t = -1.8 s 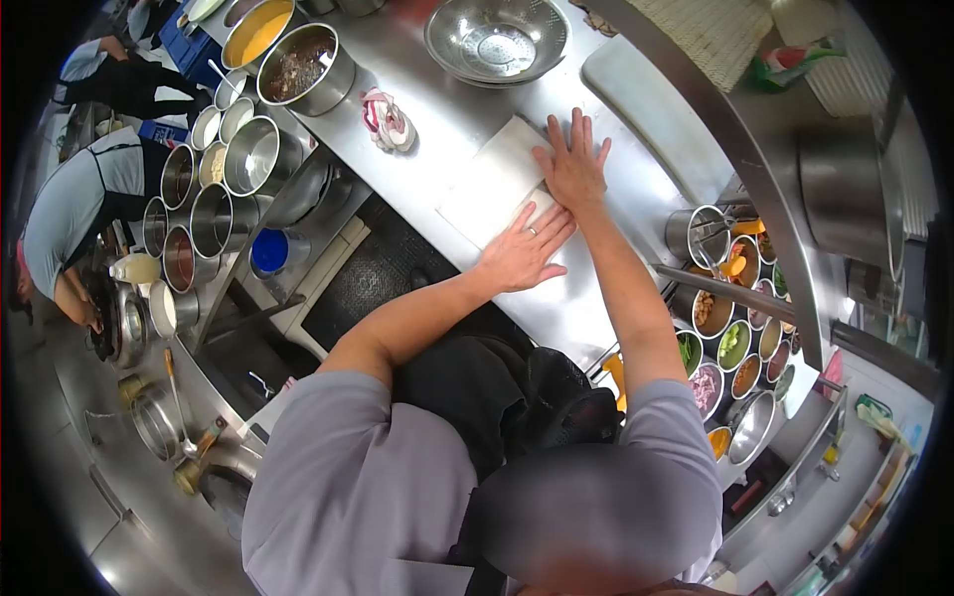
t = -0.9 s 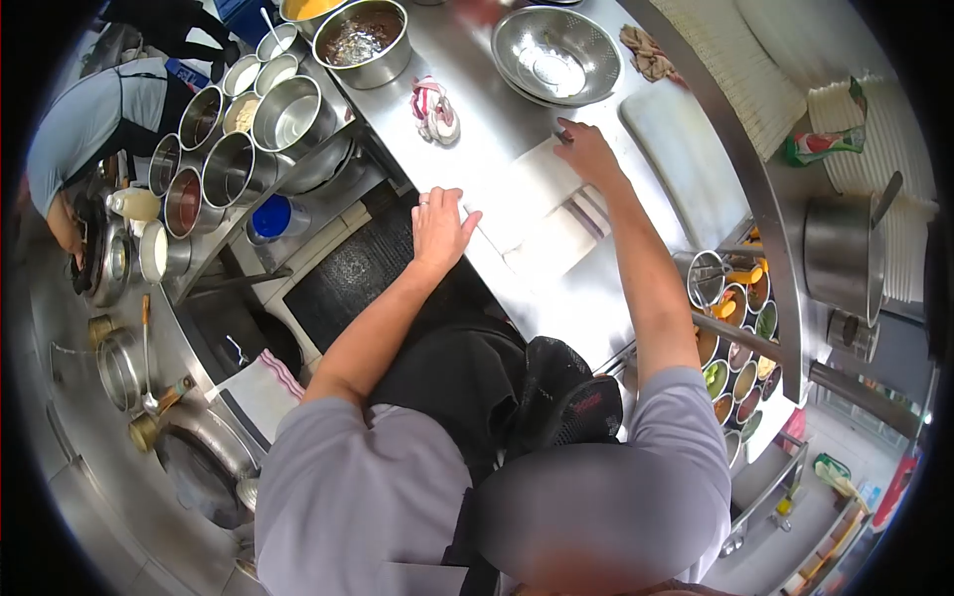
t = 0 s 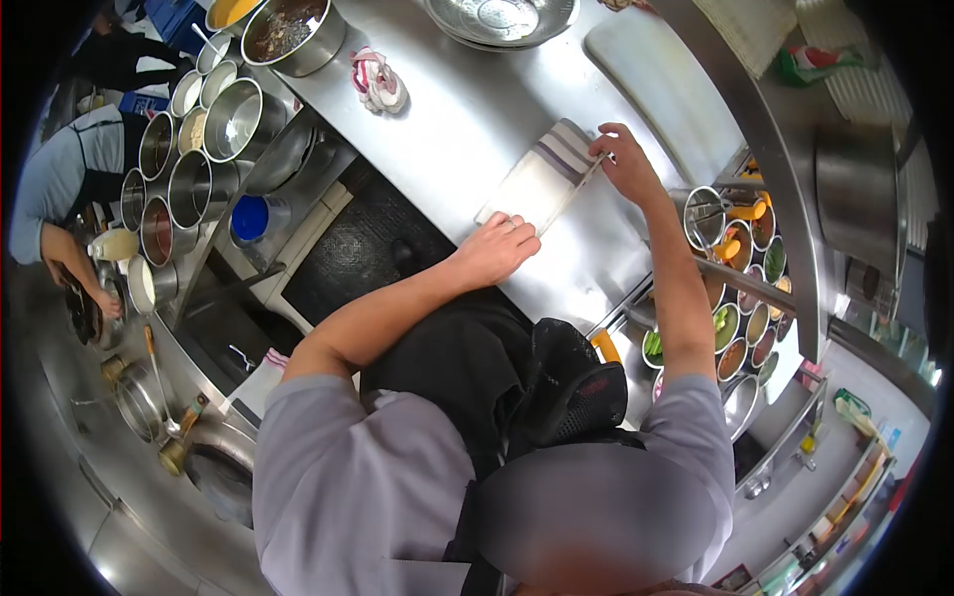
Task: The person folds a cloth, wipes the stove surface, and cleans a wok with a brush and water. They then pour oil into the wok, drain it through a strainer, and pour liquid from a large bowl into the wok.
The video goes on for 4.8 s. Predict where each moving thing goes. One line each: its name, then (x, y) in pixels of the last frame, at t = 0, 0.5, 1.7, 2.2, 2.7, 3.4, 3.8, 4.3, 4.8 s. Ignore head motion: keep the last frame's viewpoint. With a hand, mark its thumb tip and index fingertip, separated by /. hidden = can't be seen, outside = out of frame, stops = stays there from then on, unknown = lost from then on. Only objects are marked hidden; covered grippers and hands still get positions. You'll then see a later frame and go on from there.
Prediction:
cream cloth with gray-purple stripes: (538, 183) (542, 185) (532, 169) (533, 164) (530, 166) (536, 158) (533, 187) (535, 194) (336, 265)
left hand: (524, 254)/(527, 252) (519, 259)/(522, 254) (558, 235)/(566, 192) (553, 235)/(558, 186) (550, 227)/(557, 193) (555, 227)/(559, 179) (474, 208)/(466, 186) (489, 225)/(475, 208) (299, 281)/(295, 269)
right hand: (606, 161)/(597, 153) (611, 167)/(597, 158) (529, 129)/(534, 99) (537, 111)/(546, 81) (549, 117)/(561, 89) (542, 107)/(560, 81) (564, 118)/(564, 93) (573, 148)/(571, 136) (438, 210)/(431, 189)

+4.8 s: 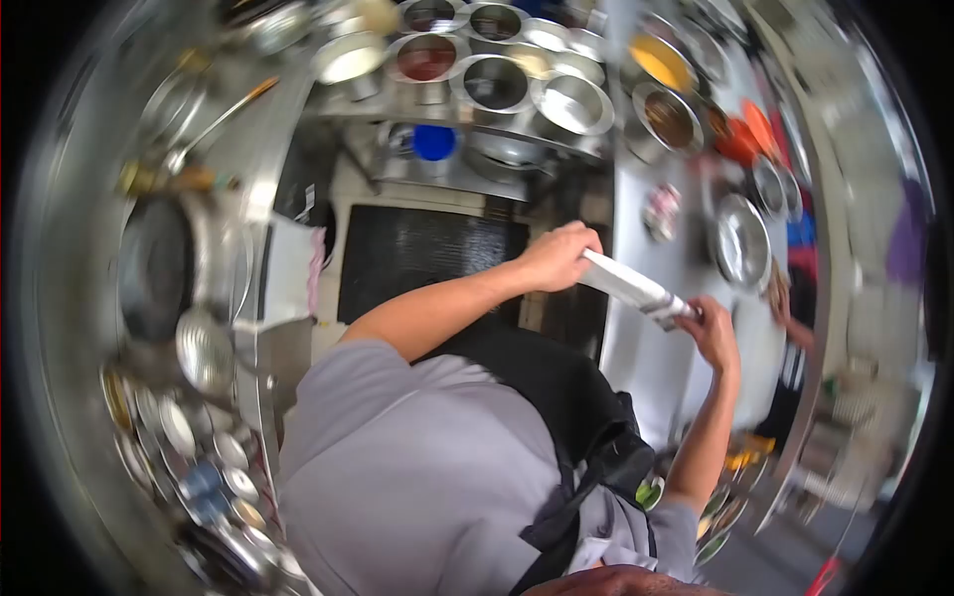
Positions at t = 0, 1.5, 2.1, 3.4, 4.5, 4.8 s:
cream cloth with gray-purple stripes: (634, 288) (253, 172) (252, 174) (250, 170) (267, 176) (266, 175)
left hand: (586, 261)/(591, 252) (258, 211)/(254, 205) (265, 198)/(234, 192) (248, 167)/(232, 174) (253, 178)/(239, 185) (250, 177)/(235, 183)
right hand: (681, 321)/(689, 309) (277, 129)/(271, 135) (269, 143)/(236, 150) (243, 160)/(230, 157) (252, 164)/(243, 160) (250, 165)/(241, 160)

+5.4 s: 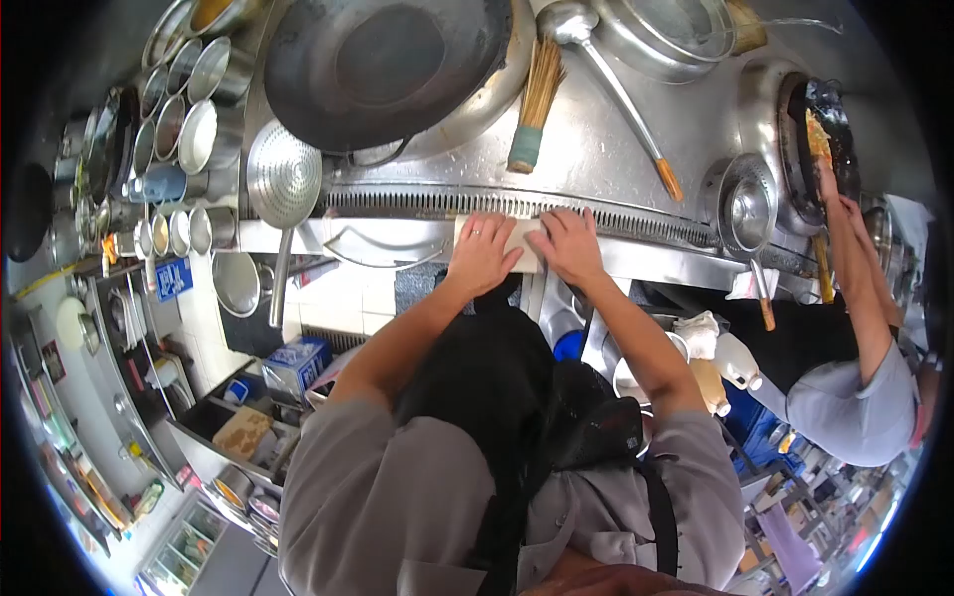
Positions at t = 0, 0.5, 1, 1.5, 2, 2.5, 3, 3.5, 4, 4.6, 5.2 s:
bamboo wok brush: (535, 107) (541, 95) (466, 183) (475, 186) (464, 150) (478, 135) (508, 158) (524, 165) (508, 149) (531, 163) (507, 150)
steel ladle with wooden handle: (617, 92) (607, 92) (701, 83) (715, 93) (694, 144) (678, 151) (691, 65) (700, 19) outside (688, 49) outside
left hand: (519, 251)/(512, 221) (537, 156)/(524, 132) (458, 267)/(429, 238) (463, 274)/(435, 242) (441, 241)/(416, 205) (441, 221)/(423, 184) (478, 235)/(460, 201) (490, 237)/(474, 205) (478, 222)/(456, 189) (491, 238)/(474, 203) (474, 227)/(452, 196)
right hand: (534, 240)/(547, 215) (631, 142)/(638, 126) (695, 83)/(703, 81) (718, 87)/(704, 89) (702, 154)/(686, 155) (658, 190)/(674, 178) (683, 66)/(690, 74) outside/(708, 4) outside (679, 52)/(680, 57) outside

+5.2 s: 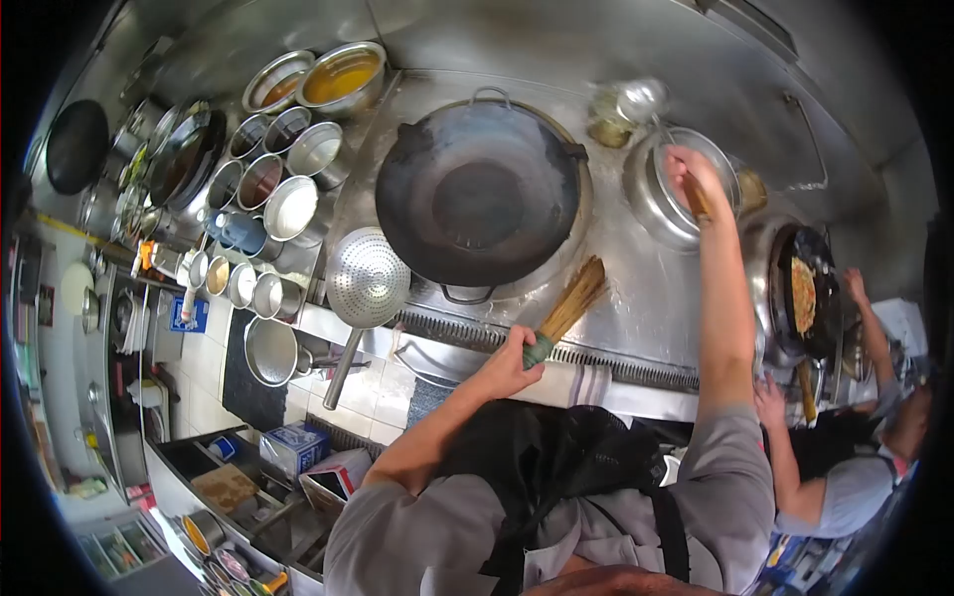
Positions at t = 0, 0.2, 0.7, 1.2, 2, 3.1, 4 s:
bamboo wok brush: (566, 310) (561, 312) (559, 325) (559, 343) stops
steel ladle with wooden handle: (671, 153) (678, 191) (622, 329) (590, 343) (668, 314) (699, 250) (698, 236)
left hand: (541, 365)/(529, 340) (539, 365)/(528, 341) (555, 378)/(556, 356) (560, 398)/(556, 369) (555, 349)/(549, 327) (692, 215)/(672, 201) (682, 222)/(674, 212)
right hand: (669, 146)/(681, 159) (668, 200)/(675, 193) (612, 357)/(631, 338) (568, 384)/(590, 362) (649, 341)/(651, 343) (688, 264)/(687, 268) (691, 245)/(697, 240)

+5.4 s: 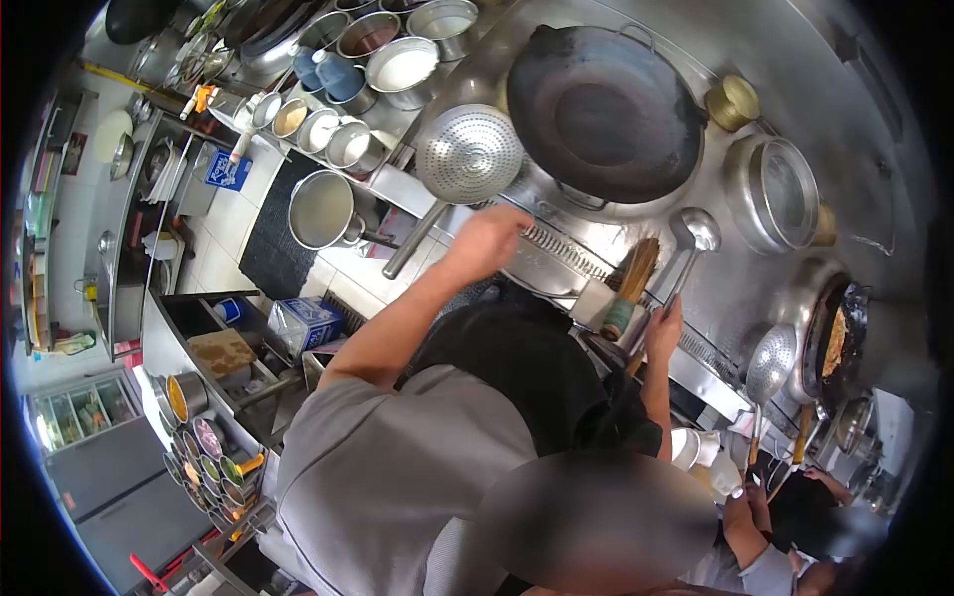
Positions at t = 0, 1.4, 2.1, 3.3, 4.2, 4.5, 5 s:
white towel with pink stripes: (540, 277) (540, 277) (540, 277) (540, 277) (496, 289) (487, 290) (487, 324)
steel ladle with wooden handle: (672, 291) (658, 314) stops
left hand: (513, 233)/(524, 221) outside (433, 459)/(456, 439) (483, 302)/(472, 281) (486, 287)/(489, 278) (502, 330)/(512, 324) (485, 318)/(498, 326)
right hand: (662, 309)/(679, 295) (461, 489)/(435, 482) (463, 409)/(478, 403) (488, 381)/(488, 373) (420, 298)/(418, 309) (506, 323)/(511, 325) (484, 319)/(481, 313)

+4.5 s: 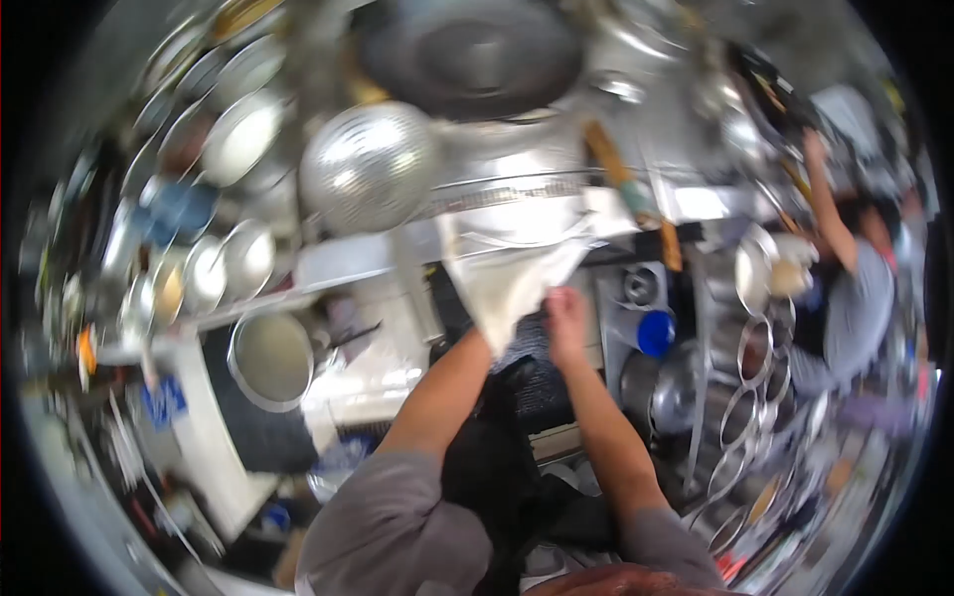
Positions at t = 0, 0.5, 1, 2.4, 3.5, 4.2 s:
white cloth with red stripes: hidden (675, 558) (675, 558) (676, 561) (655, 578) outside
white towel with pink stripes: (507, 280) (533, 296) (540, 292) hidden hidden hidden
left hand: (549, 304)/(551, 291) (533, 305)/(548, 302) (542, 334)/(563, 337) (634, 359)/(636, 347) (674, 566)/(678, 562) outside
right hand: (556, 291)/(555, 291) (542, 303)/(524, 304) (565, 307)/(546, 317) (676, 571)/(673, 578) (656, 577)/(654, 573) outside

